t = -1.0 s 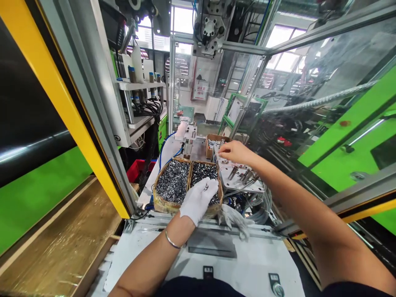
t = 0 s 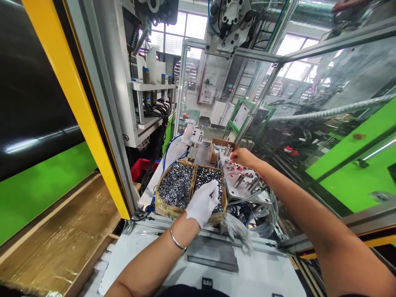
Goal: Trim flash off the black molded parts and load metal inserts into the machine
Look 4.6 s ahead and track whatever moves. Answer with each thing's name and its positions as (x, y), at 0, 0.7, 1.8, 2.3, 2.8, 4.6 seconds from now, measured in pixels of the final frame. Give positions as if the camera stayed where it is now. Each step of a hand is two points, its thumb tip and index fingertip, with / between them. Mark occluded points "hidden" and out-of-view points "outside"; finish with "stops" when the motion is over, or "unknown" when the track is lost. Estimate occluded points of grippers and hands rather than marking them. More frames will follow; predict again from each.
right hand: (232, 161)/(230, 162) (210, 182)/(209, 182) (237, 158)/(234, 159) (237, 156)/(234, 159) (236, 158)/(234, 159) (227, 167)/(224, 167)

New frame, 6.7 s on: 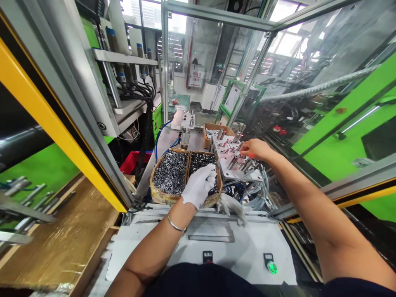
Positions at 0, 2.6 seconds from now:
right hand: (243, 153)/(240, 154) (279, 263)/(280, 245)

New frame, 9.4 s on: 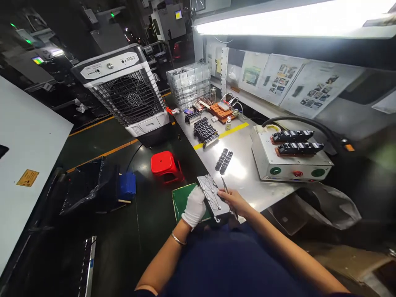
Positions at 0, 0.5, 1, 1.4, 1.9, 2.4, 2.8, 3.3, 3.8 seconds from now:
black molded plastic housing: (213, 196) (226, 204) (232, 201) (235, 204) (237, 208) (236, 211) (235, 213) (233, 212) (230, 210)
slim metal trimming knife: (229, 196) (248, 186) (264, 187) (272, 188) (275, 192) (278, 206) (278, 206) (278, 212) (274, 221)
left hand: (205, 195)/(210, 189) (227, 195)/(224, 184) (235, 198)/(231, 186) (237, 201)/(232, 188) (240, 206)/(237, 194) (239, 208)/(235, 196) (238, 211)/(233, 197) (237, 210)/(233, 196) (233, 209)/(228, 195)
right hand: (217, 191)/(217, 195) (248, 182)/(242, 186) (247, 180)/(251, 188) (253, 181)/(261, 191) (255, 186)/(264, 195) (256, 206)/(264, 210) (258, 206)/(266, 211) (257, 207)/(264, 214) (255, 212)/(261, 223)

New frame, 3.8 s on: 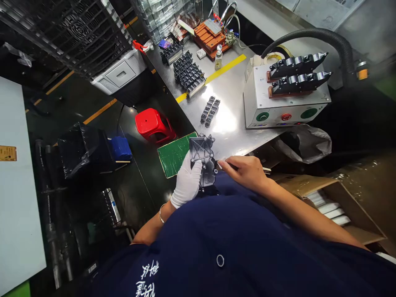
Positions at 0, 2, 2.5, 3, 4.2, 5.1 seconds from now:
black molded plastic housing: (203, 161) hidden (181, 159) (183, 144) (107, 132) (166, 134)
slim metal trimming knife: (243, 166) (200, 164) (205, 154) (225, 145) (210, 152) (215, 134)
right hand: (221, 161)/(229, 169) (194, 165)/(193, 164) (200, 154)/(197, 153) (203, 148)/(205, 139) (204, 138)/(205, 147) (205, 133)/(204, 137)

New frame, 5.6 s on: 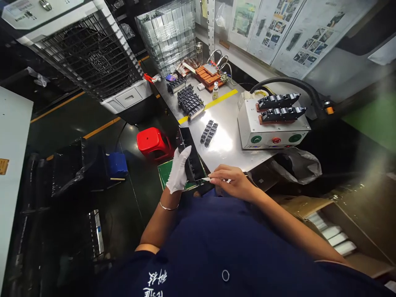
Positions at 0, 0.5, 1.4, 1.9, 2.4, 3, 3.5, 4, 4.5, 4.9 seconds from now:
black molded plastic housing: (192, 158) (203, 169) (199, 197) (200, 187) (201, 185) (202, 184) (208, 167) (210, 169) (209, 176) (207, 176)
slim metal trimming knife: (217, 180) (227, 151) (235, 163) (236, 165) (232, 157) (230, 159) (238, 166) (239, 168) (239, 177) (243, 174)
left hand: (190, 147)/(190, 145) (210, 163)/(206, 157) (205, 187)/(205, 202) (206, 179)/(210, 185) unknown
right hand: (210, 179)/(206, 179) (217, 149)/(214, 150) (229, 171)/(225, 169) (226, 161)/(234, 170) (225, 153)/(223, 161) (220, 154)/(224, 165) (222, 169)/(235, 169) (225, 173)/(238, 172) (230, 180)/(238, 179) (235, 171)/(240, 179)

